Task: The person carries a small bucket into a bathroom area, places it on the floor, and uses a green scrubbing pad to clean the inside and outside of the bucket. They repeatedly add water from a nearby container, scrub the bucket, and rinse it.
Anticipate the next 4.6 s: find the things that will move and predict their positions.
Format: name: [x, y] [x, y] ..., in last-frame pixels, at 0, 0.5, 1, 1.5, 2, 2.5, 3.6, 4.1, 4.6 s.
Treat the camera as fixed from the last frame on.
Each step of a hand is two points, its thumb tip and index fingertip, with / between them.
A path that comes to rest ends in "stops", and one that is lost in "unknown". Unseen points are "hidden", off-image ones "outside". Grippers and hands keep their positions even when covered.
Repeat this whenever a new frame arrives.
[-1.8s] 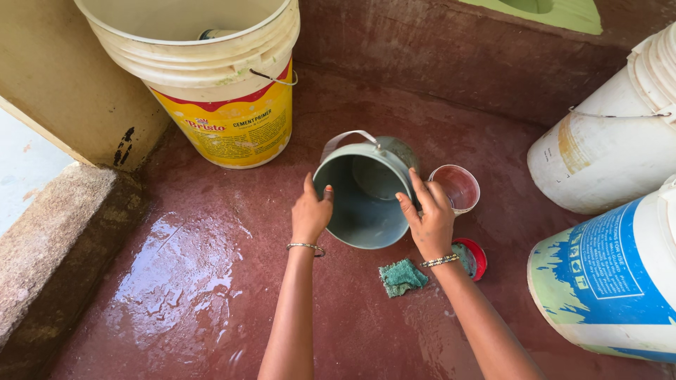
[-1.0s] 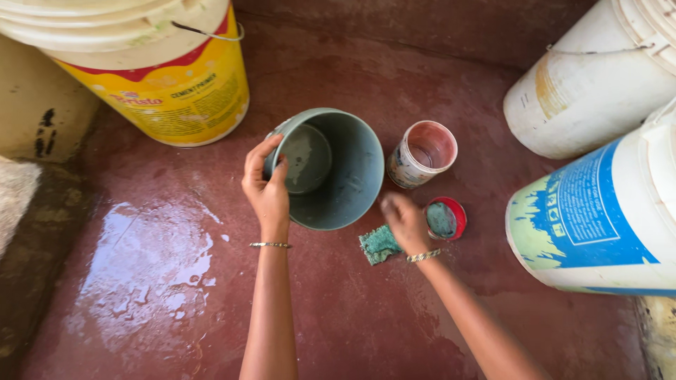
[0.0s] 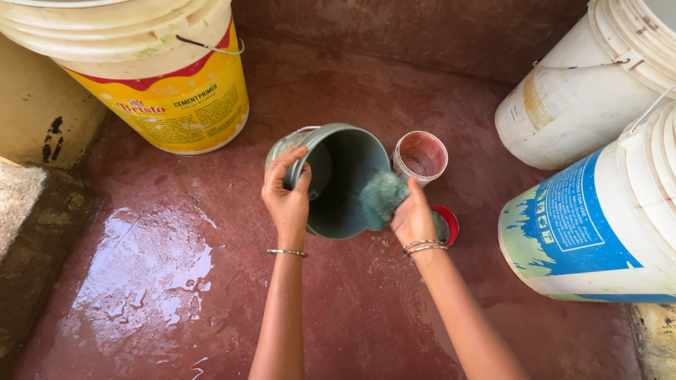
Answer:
small grey-green bucket with wire handle: [334, 179] [344, 177] [338, 181] [347, 185] stops
green scrubbing pad: [382, 197] [317, 224] [318, 220] [334, 219] [348, 218] [361, 218] [340, 229] [311, 234] [321, 229]
left hand: [306, 166]/[303, 151] [314, 151]/[312, 136] [285, 152]/[284, 127] [307, 185]/[303, 164] [316, 181]/[312, 166] [309, 176]/[303, 162] [310, 179]/[304, 168] [303, 178]/[297, 165] [309, 184]/[303, 172]
right hand: [414, 179]/[386, 177] [311, 244]/[312, 214] [333, 238]/[323, 217] [329, 248]/[314, 210] [343, 261]/[338, 216] [363, 241]/[359, 213] [349, 228]/[351, 208] [324, 263]/[308, 215] [343, 252]/[333, 209]

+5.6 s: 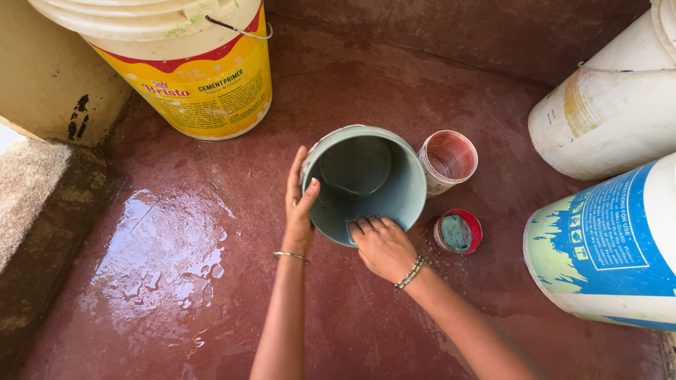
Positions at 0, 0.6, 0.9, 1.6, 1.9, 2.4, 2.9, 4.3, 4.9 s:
small grey-green bucket with wire handle: [363, 186] [376, 204] [379, 203] [383, 201] [383, 200] [383, 187] [381, 180] [390, 192] [379, 188]
green scrubbing pad: [353, 227] hidden hidden hidden hidden hidden [354, 224] [368, 229] [356, 234]
left hand: [319, 181]/[302, 149] [319, 189]/[323, 175] [322, 190]/[326, 174] [328, 190]/[325, 175] [329, 187]/[326, 174] [332, 189]/[321, 158] [357, 239]/[344, 184] [356, 247]/[330, 212] [356, 260]/[347, 191]
right hand: [361, 245]/[355, 222] [344, 269]/[363, 214] [330, 264]/[343, 201] [390, 251]/[392, 222] [364, 263]/[362, 222] [363, 238]/[356, 221] [366, 237]/[359, 222] [382, 244]/[371, 224] [369, 248]/[362, 232]

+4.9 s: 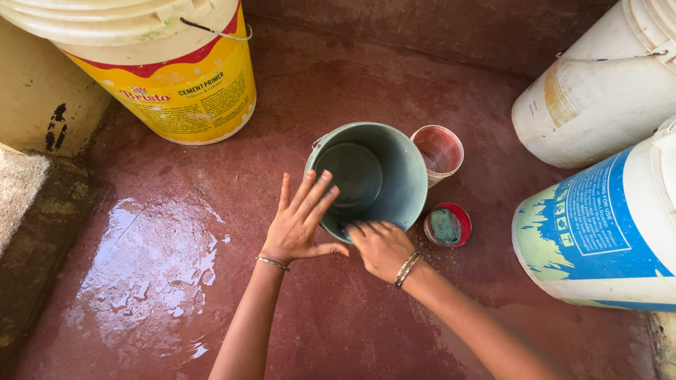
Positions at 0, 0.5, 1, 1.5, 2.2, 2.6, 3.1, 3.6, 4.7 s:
small grey-green bucket with wire handle: [368, 182] [375, 193] [381, 193] [364, 170] [378, 191] [378, 187] [376, 183] [371, 177] [379, 181]
green scrubbing pad: [348, 229] [370, 234] hidden hidden hidden hidden [377, 223] hidden [392, 219]
left hand: [349, 255]/[335, 187] [349, 252]/[323, 227] [348, 254]/[329, 225] [337, 232]/[330, 215] [339, 241]/[342, 233] [343, 238]/[340, 237] [344, 244]/[344, 223] [342, 234]/[339, 224] [349, 236]/[345, 229]
right hand: [361, 242]/[353, 227] [378, 259]/[372, 230] [366, 253]/[360, 232] [352, 235]/[343, 209] [395, 251]/[387, 204] [361, 246]/[357, 218] [384, 236]/[379, 223] [373, 240]/[363, 220] [399, 235]/[388, 223]

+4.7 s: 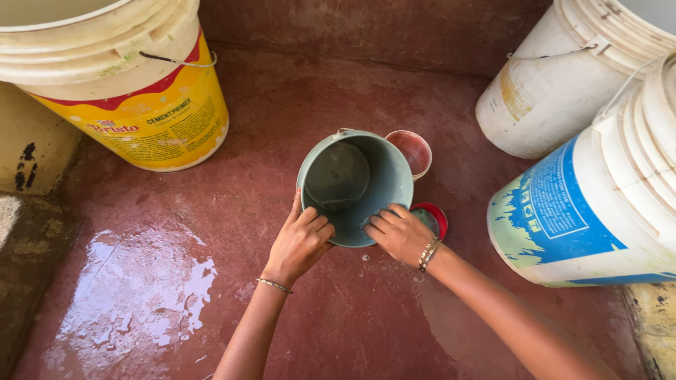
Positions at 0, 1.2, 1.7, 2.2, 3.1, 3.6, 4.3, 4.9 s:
small grey-green bucket with wire handle: [355, 188] [354, 199] [362, 205] [362, 195] [353, 177] [347, 185] [326, 208] [350, 217]
left hand: [331, 243]/[327, 237] [300, 214]/[298, 176] [309, 216]/[315, 186] [311, 201]/[309, 160] [333, 202]/[331, 175] [317, 249]/[315, 225] [291, 262]/[293, 258] [314, 266]/[311, 261]
right hand: [379, 238]/[368, 227] [379, 254]/[370, 225] [334, 279]/[324, 229] [372, 249]/[359, 237] [360, 234]/[351, 227] [354, 246]/[345, 233] [368, 251]/[351, 235] [354, 294]/[339, 266]

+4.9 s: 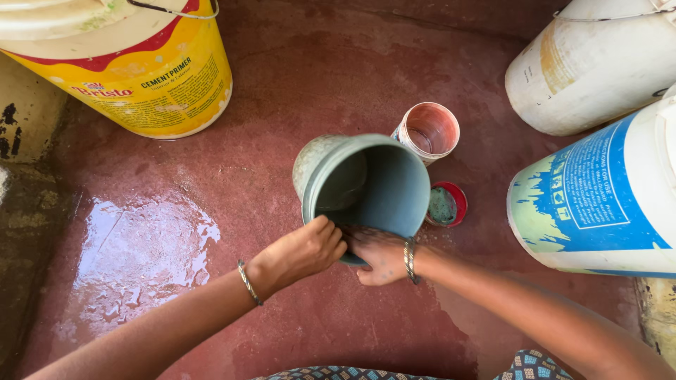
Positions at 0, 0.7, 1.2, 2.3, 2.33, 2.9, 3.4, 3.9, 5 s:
small grey-green bucket with wire handle: [363, 196] [322, 154] [320, 165] [343, 156] [344, 156] [342, 171] [358, 156] [344, 167] [354, 163]
green scrubbing pad: hidden [401, 160] [411, 149] [351, 158] [346, 161] hidden hidden hidden [392, 158]
left hand: [323, 247]/[319, 242] [313, 203]/[318, 189] [327, 160]/[307, 141] [301, 112]/[301, 141] [304, 116]/[302, 145] [302, 133]/[299, 157] [317, 115]/[301, 133] [315, 113]/[304, 128] [330, 121]/[301, 85]
right hand: [362, 274]/[347, 244] [406, 165]/[401, 149] [425, 148]/[417, 142] [344, 180]/[349, 149] [339, 181]/[343, 151] [346, 132]/[344, 115] [330, 186]/[323, 157] [346, 143]/[340, 122] [394, 165]/[392, 150]

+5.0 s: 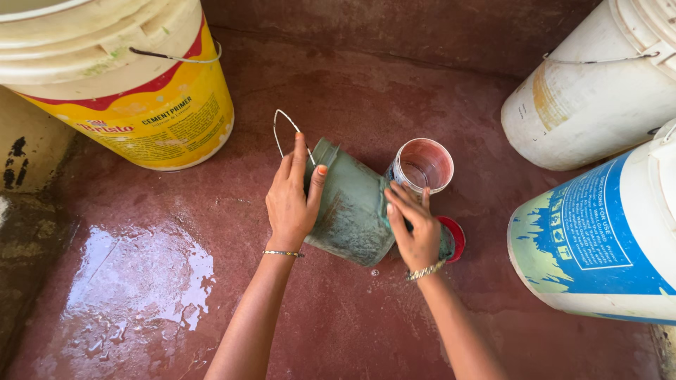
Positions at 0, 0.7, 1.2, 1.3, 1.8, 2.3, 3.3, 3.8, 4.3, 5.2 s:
small grey-green bucket with wire handle: [348, 205] [345, 201] [342, 205] [341, 206] [351, 197] [339, 199] [347, 197] [348, 194] [341, 181] [348, 195]
green scrubbing pad: [387, 198] [355, 197] [353, 177] [350, 176] hidden hidden [380, 203] [341, 197] [337, 188] hidden
left hand: [325, 164]/[299, 131] [316, 157]/[306, 136] [310, 171]/[296, 193] [311, 166]/[298, 190] [317, 160]/[300, 145] [314, 161]/[298, 147] [313, 159]/[297, 144] [312, 161]/[297, 146] [301, 202]/[293, 183] [307, 160]/[302, 164]
right hand: [389, 206]/[387, 191] [347, 224]/[344, 196] [357, 191]/[353, 168] [351, 185]/[349, 164] [332, 255]/[323, 230] [360, 168]/[360, 152] [363, 222]/[389, 190] [318, 221]/[345, 175] [327, 215]/[334, 173] [307, 249]/[316, 206]

